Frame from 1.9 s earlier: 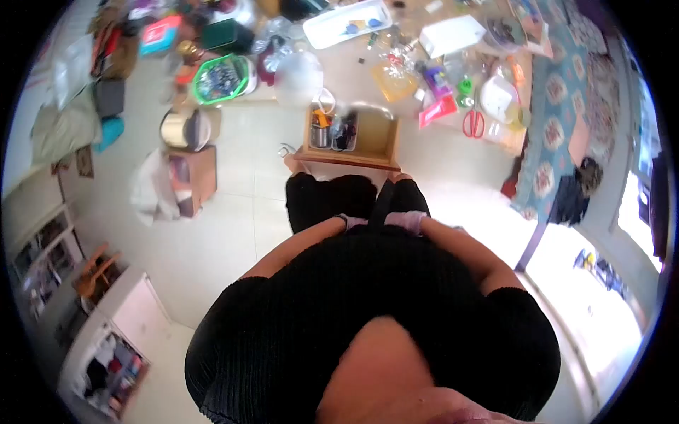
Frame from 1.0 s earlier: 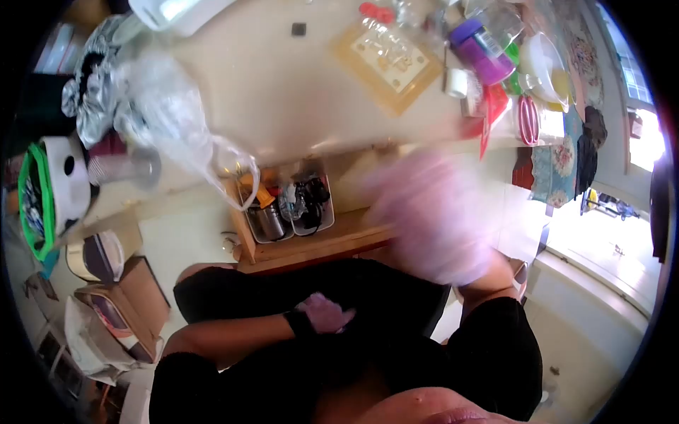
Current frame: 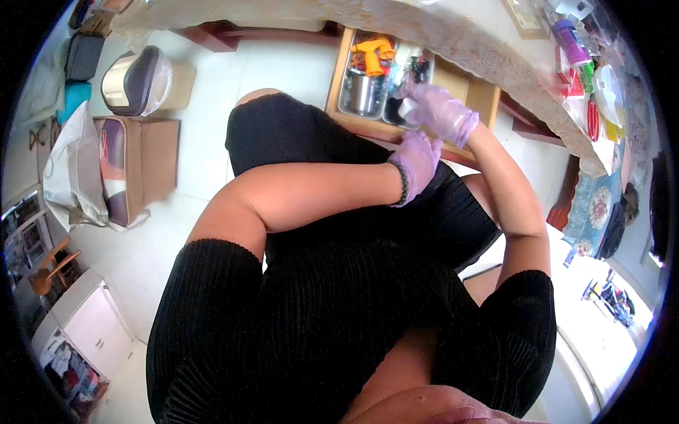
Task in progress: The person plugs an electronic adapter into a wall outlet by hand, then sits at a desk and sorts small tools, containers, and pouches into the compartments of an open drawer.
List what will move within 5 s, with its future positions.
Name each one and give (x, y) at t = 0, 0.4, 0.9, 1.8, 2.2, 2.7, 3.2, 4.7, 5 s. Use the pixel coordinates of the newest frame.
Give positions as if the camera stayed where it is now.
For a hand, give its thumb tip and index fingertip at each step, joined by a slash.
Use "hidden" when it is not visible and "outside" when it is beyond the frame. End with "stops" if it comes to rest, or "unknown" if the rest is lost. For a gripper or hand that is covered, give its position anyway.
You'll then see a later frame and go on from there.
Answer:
small white power adapter: (408, 108) (410, 98) (432, 109) hidden hidden hidden hidden hidden hidden
small dark square piece: outside outside outside outside outside outside outside (478, 40) (476, 42)
left hand: (422, 170)/(435, 138) (422, 187)/(433, 150) (437, 171)/(418, 133) (437, 152)/(438, 127) (435, 167)/(430, 133) (484, 164)/(476, 129) (463, 85)/(447, 64) (477, 29)/(484, 42) (477, 36)/(490, 46)
right hand: (414, 114)/(405, 95) (416, 106)/(412, 90) (438, 120)/(440, 107) (371, 41)/(364, 35) (382, 65)/(369, 50) (470, 87)/(463, 78) outside (489, 55)/(488, 38) (479, 57)/(485, 34)

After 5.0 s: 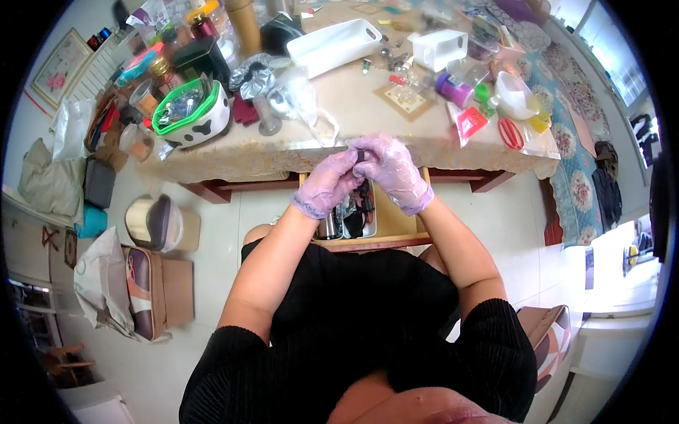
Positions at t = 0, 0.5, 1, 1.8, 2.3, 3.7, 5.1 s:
small dark square piece: (361, 155) (360, 156) (362, 152) (362, 153) (362, 155) (333, 27) hidden
long white plastic tray: (334, 47) (334, 47) (334, 47) (334, 47) (334, 47) (325, 26) (311, 58)
small green battery: (366, 66) (366, 66) (366, 66) (366, 66) (366, 66) (365, 71) (195, 85)
left hand: (353, 153)/(368, 153) (352, 150)/(371, 149) (354, 152)/(369, 146) (353, 150)/(362, 150) (354, 152)/(360, 152) (347, 49)/(339, 49) (356, 183)/(346, 174)
right hand: (360, 166)/(356, 149) (357, 165)/(356, 150) (357, 164)/(356, 149) (360, 165)/(352, 146) (356, 166)/(347, 150) (376, 75)/(375, 76) (202, 103)/(208, 98)

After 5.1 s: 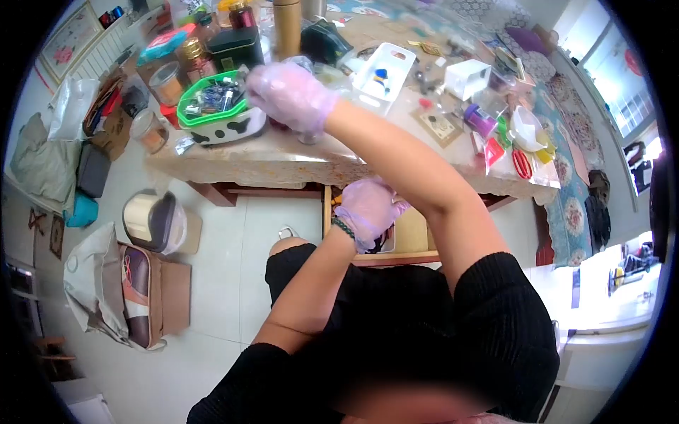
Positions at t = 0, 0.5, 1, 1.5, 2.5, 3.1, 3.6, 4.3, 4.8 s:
long white plastic tray: (383, 76) (391, 79) (431, 77) (472, 258) (411, 216) stops
small blue and yellow tool: (381, 74) (381, 74) (381, 74) (381, 74) hidden (398, 200) (399, 196) (400, 192) (411, 238)
left hand: (405, 204)/(393, 194) (407, 203)/(389, 193) (401, 201)/(386, 186) (419, 269)/(405, 259) (406, 281)/(401, 265) (417, 277)/(411, 259) (422, 263)/(422, 244) (413, 261)/(411, 244) (412, 290)/(412, 272)
right hand: (256, 99)/(262, 94) (391, 101)/(393, 92) (431, 135)/(438, 132) (482, 292)/(487, 291) (426, 240)/(424, 240) (410, 210)/(412, 209) (397, 193)/(397, 182) (404, 201)/(406, 199) (420, 227)/(415, 226)

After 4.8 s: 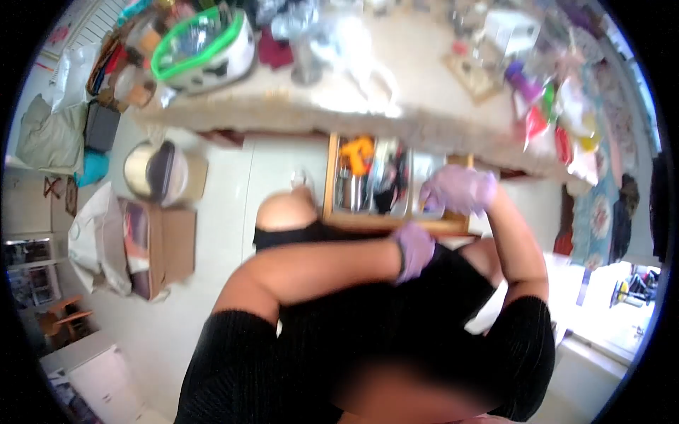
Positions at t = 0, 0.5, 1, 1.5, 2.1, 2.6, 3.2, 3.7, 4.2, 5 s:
thin dark metal tool: hidden hidden hidden (427, 185) (388, 177) (370, 161) (369, 174) (371, 149) hidden hidden
left hand: (416, 270)/(419, 247) (421, 225)/(428, 205) (421, 250)/(420, 220) (412, 290)/(404, 274) (411, 282)/(407, 268) (417, 276)/(418, 262) (420, 276)/(429, 256) (411, 275)/(419, 249) (415, 271)/(418, 246) (419, 260)/(420, 243)
right hand: (436, 198)/(431, 194) outside outside (436, 180)/(438, 175) (396, 180)/(390, 173) (375, 168)/(370, 156) (369, 188)/(362, 180) (373, 162)/(371, 152) (376, 160)/(373, 158) (429, 181)/(421, 169)

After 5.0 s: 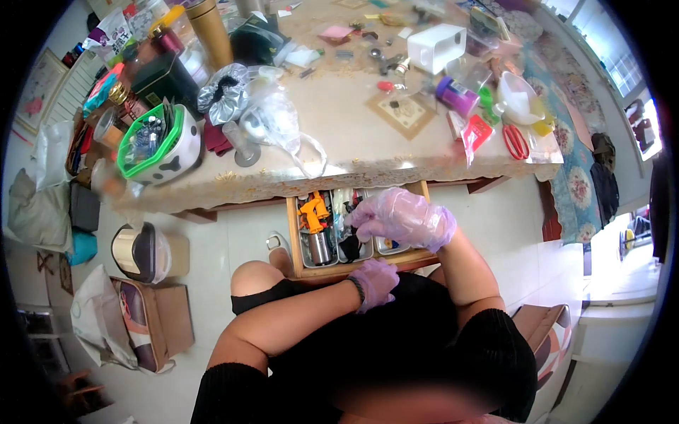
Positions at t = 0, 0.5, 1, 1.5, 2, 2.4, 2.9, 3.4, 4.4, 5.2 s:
silver metal stick-shaped tool: hidden hidden hidden (396, 217) (382, 197) stops
purple plastic jar: (456, 96) (456, 96) (456, 96) (456, 96) (456, 96) (456, 96) (455, 95) (535, 92) (554, 134) (549, 143)
left hand: (390, 298)/(388, 282) (393, 293)/(389, 274) (393, 302)/(384, 287) (389, 300)/(386, 282) (390, 303)/(393, 282) (395, 296)/(395, 276) (398, 290)/(400, 271) (399, 289)/(398, 271) (398, 288)/(396, 272) (398, 287)/(391, 272)
right hand: (367, 232)/(360, 221) (407, 68)/(405, 62) (400, 75)/(391, 52) (402, 208)/(403, 208) (387, 210)/(387, 209) (383, 227)/(386, 224) (461, 101)/(463, 88) (520, 95)/(535, 76) (533, 118)/(542, 110) (436, 90)/(432, 87)

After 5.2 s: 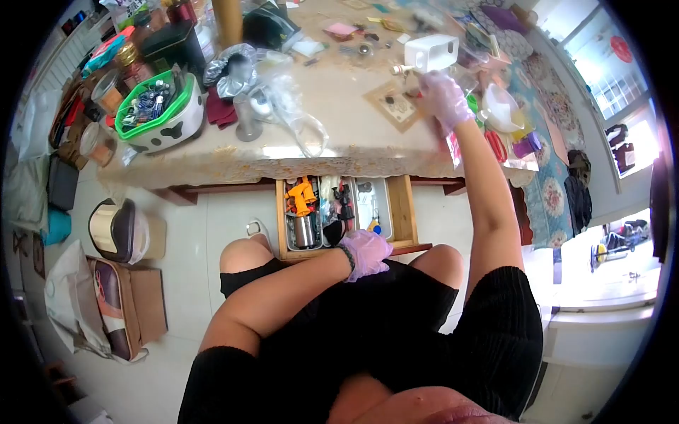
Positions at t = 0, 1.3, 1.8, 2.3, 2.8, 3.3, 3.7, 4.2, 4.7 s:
small bottle with white nozzle: (405, 70) (423, 92) (374, 150) (373, 151) (381, 152) (353, 171) (352, 165) (350, 167) (354, 170)
small brown stick-shaped item: hidden (409, 121) (353, 161) (356, 159) (322, 141) (320, 144) (316, 145) (314, 145) (325, 145)
left hand: (385, 268)/(377, 255) (391, 179)/(373, 153) (372, 164)/(363, 156) (365, 165)/(364, 155) (338, 145)/(341, 141) (342, 147)/(346, 142) (343, 144)/(342, 136) (338, 145)/(340, 147) (346, 148)/(354, 146)
right hand: (430, 92)/(426, 88) (423, 89)/(418, 76) (377, 156)/(383, 140) (382, 157)/(383, 148) (391, 148)/(375, 143) (362, 164)/(345, 164) (361, 165)/(342, 165) (364, 164)/(338, 171) (362, 168)/(341, 172)

